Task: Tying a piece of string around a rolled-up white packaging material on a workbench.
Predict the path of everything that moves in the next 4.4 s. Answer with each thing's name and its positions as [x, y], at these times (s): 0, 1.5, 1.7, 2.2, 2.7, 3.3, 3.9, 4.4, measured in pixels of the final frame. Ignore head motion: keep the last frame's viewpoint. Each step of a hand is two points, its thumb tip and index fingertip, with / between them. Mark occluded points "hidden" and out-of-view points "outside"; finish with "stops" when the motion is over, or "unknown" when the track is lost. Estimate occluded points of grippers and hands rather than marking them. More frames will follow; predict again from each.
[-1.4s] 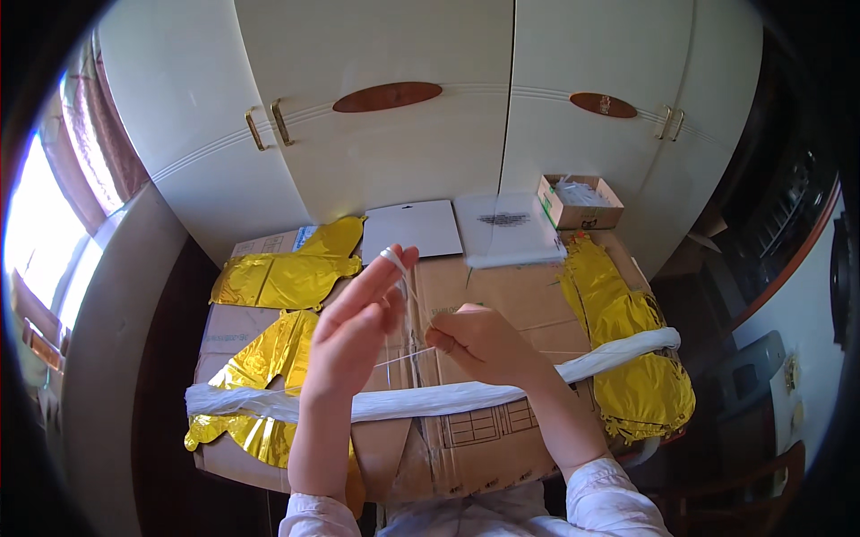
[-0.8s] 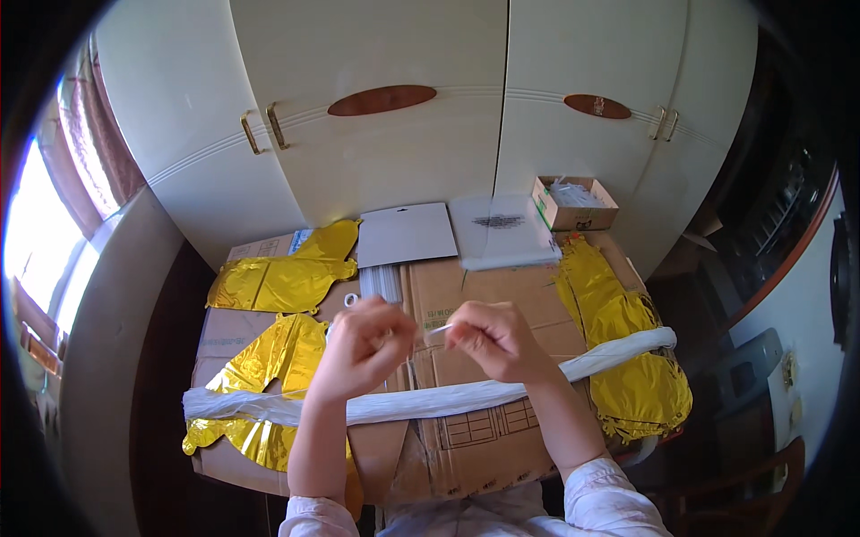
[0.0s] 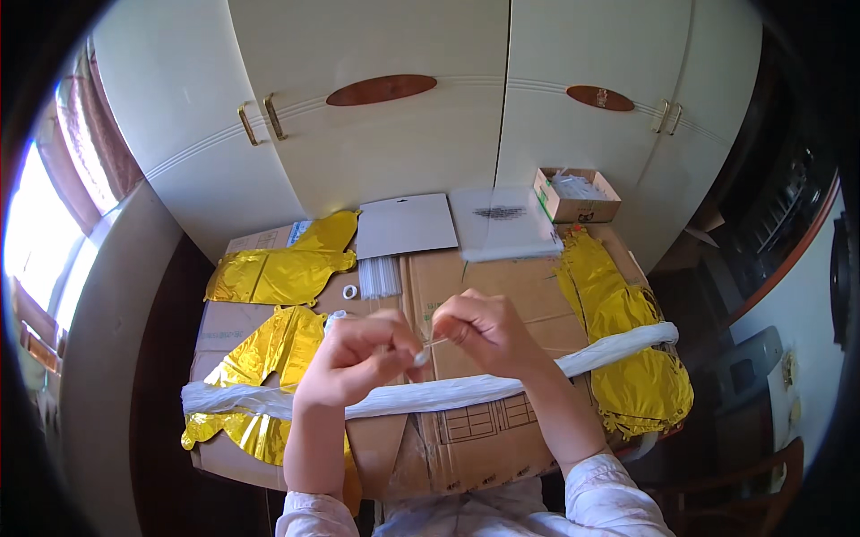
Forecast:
white string coil: [421, 357] [431, 307] [432, 312] [429, 281] [437, 316] [441, 313] [429, 284] [439, 303]
left hand: [408, 364]/[415, 366] [415, 316]/[427, 309] [420, 313]/[433, 312] [418, 300]/[433, 283] [424, 324]/[443, 314] [438, 323]/[447, 316] [420, 302]/[434, 279] [435, 325]/[438, 307]
right hand: [433, 331]/[433, 330] [443, 311]/[448, 311] [443, 300]/[446, 300] [430, 303]/[431, 305] [448, 296]/[451, 292] [447, 302]/[448, 295] [439, 301]/[446, 299] [436, 313]/[462, 302]

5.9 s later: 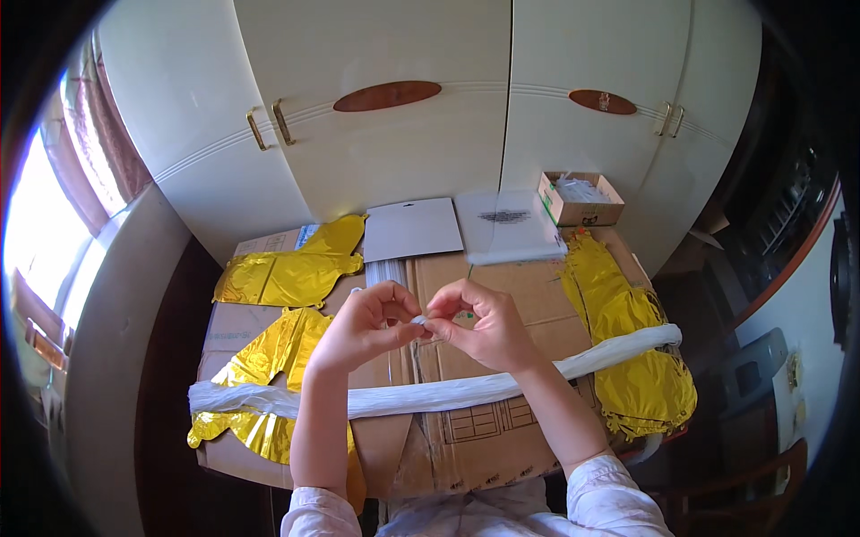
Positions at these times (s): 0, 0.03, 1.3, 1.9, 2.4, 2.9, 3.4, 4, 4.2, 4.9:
white string coil: [419, 321] [421, 321] hidden hidden hidden [349, 292] stops
left hand: [424, 328]/[415, 318] [423, 328]/[415, 319] [350, 302]/[344, 302] [344, 296]/[342, 294] [348, 292]/[349, 289] [339, 291]/[340, 283] [329, 285]/[331, 276] [335, 292]/[337, 285] [328, 282]/[329, 274] outside
right hand: [430, 323]/[430, 309] [431, 322]/[431, 307] [432, 318]/[434, 301] [430, 316]/[431, 304] [434, 312]/[432, 299] [438, 307]/[438, 296] [435, 313]/[435, 304] [435, 315]/[435, 306] [430, 331]/[428, 321] outside

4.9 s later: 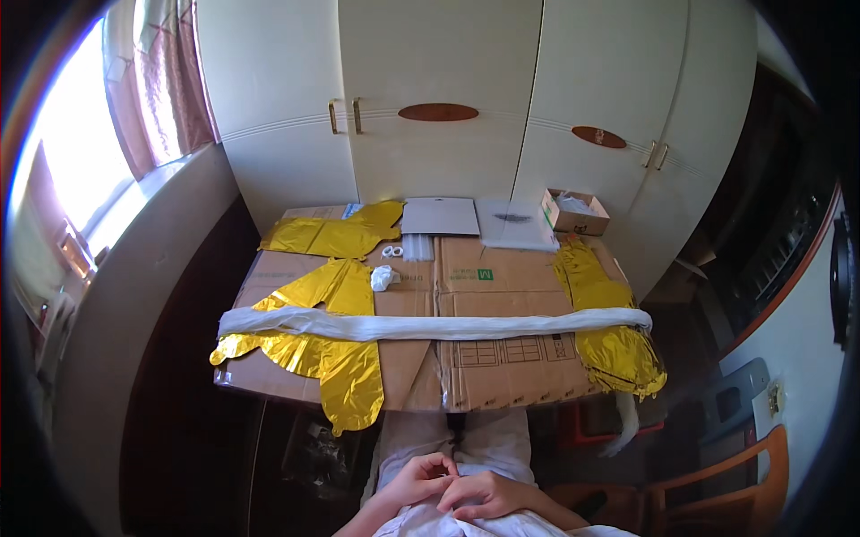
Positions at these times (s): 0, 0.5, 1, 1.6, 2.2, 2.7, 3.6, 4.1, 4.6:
white string coil: hidden hidden hidden hidden hidden hidden [486, 267] [495, 216] [494, 211]
left hand: [453, 481]/[456, 475] [439, 476]/[442, 472] [400, 443]/[401, 436] [427, 421]/[425, 412] [470, 334]/[471, 329] [476, 323]/[476, 316] [429, 276]/[429, 275] [482, 217]/[484, 225] [452, 210]/[457, 228]
right hand: [457, 517]/[444, 508] [447, 509]/[427, 500] [405, 459]/[384, 451] [450, 430]/[432, 423] [503, 375]/[502, 366] [537, 427]/[531, 420] [544, 260]/[543, 269] [518, 208]/[512, 219] [523, 212]/[515, 213]

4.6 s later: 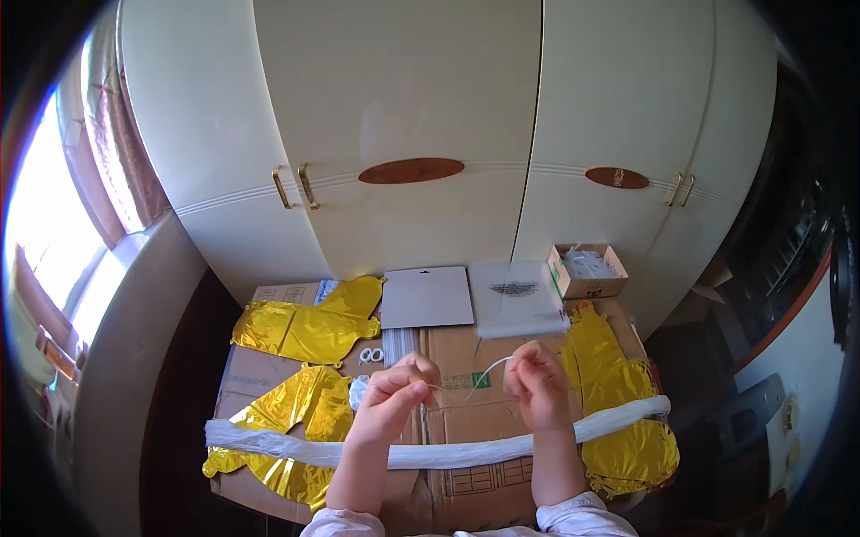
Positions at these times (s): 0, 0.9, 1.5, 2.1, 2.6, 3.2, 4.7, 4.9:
white string coil: [481, 375] [401, 377] [459, 370] [456, 374] [442, 382] [399, 347] [323, 510] [339, 495]
crumpled white tissue: [359, 391] [359, 391] hidden hidden hidden hidden [401, 393] [408, 388]
left hand: [421, 389]/[430, 405] [266, 351]/[272, 335] [390, 358]/[374, 378] [415, 366]/[398, 387] [418, 381]/[403, 395] [401, 361]/[409, 371] [304, 528]/[316, 512] [313, 505]/[332, 496]
right hand: [522, 369]/[511, 364] [502, 394]/[503, 398] [553, 351]/[550, 353] [522, 361]/[520, 364] [482, 375]/[483, 374] [456, 390]/[458, 389] [402, 391]/[399, 387] [411, 388]/[407, 374]

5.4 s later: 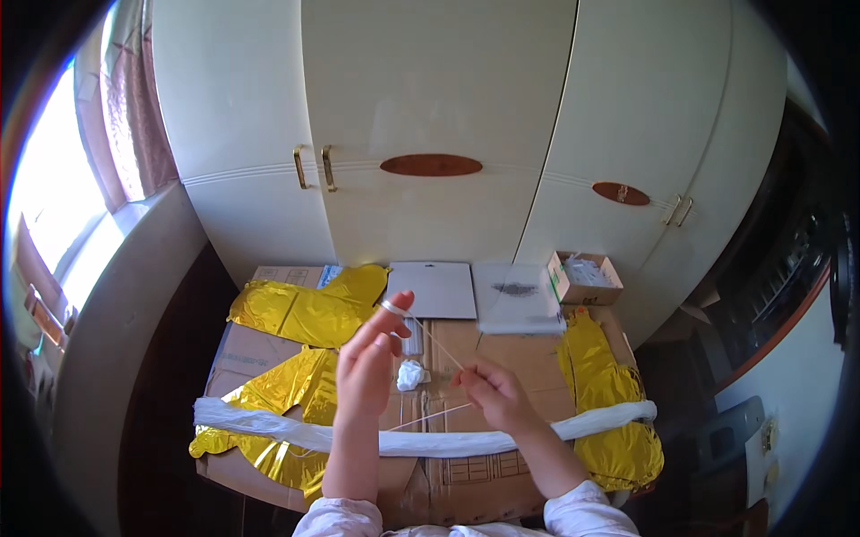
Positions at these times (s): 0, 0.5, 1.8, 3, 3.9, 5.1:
white string coil: [394, 309] [431, 328] [458, 339] [453, 337] [467, 343] [474, 363]
left hand: [387, 338]/[400, 300] [405, 337]/[432, 328] [449, 350]/[458, 351] [445, 347]/[457, 337] [452, 355]/[469, 341] [460, 373]/[474, 365]
right hand: [462, 378]/[449, 381] [463, 363]/[459, 361] [464, 375]/[462, 374] [466, 374]/[463, 370] [480, 356]/[481, 350] [481, 349]/[483, 342]

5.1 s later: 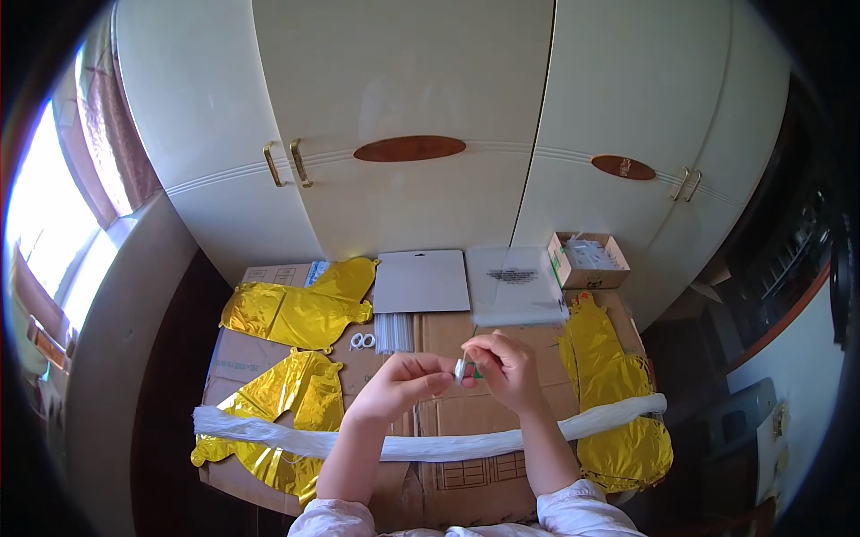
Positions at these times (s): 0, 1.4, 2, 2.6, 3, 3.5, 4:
white string coil: [460, 368] [466, 371] [455, 342] [461, 365] [456, 366] [368, 342] hidden
left hand: [444, 380]/[461, 370] [462, 380]/[469, 376] [448, 359]/[463, 339] [457, 376]/[463, 367] [454, 376]/[438, 357] [366, 342]/[358, 336] [368, 358]/[371, 353]
right hand: [468, 352]/[470, 345] [468, 357]/[471, 351] [459, 356]/[463, 349] [459, 367]/[461, 351] [463, 364]/[460, 356] [468, 354]/[468, 340] [467, 363]/[467, 349]

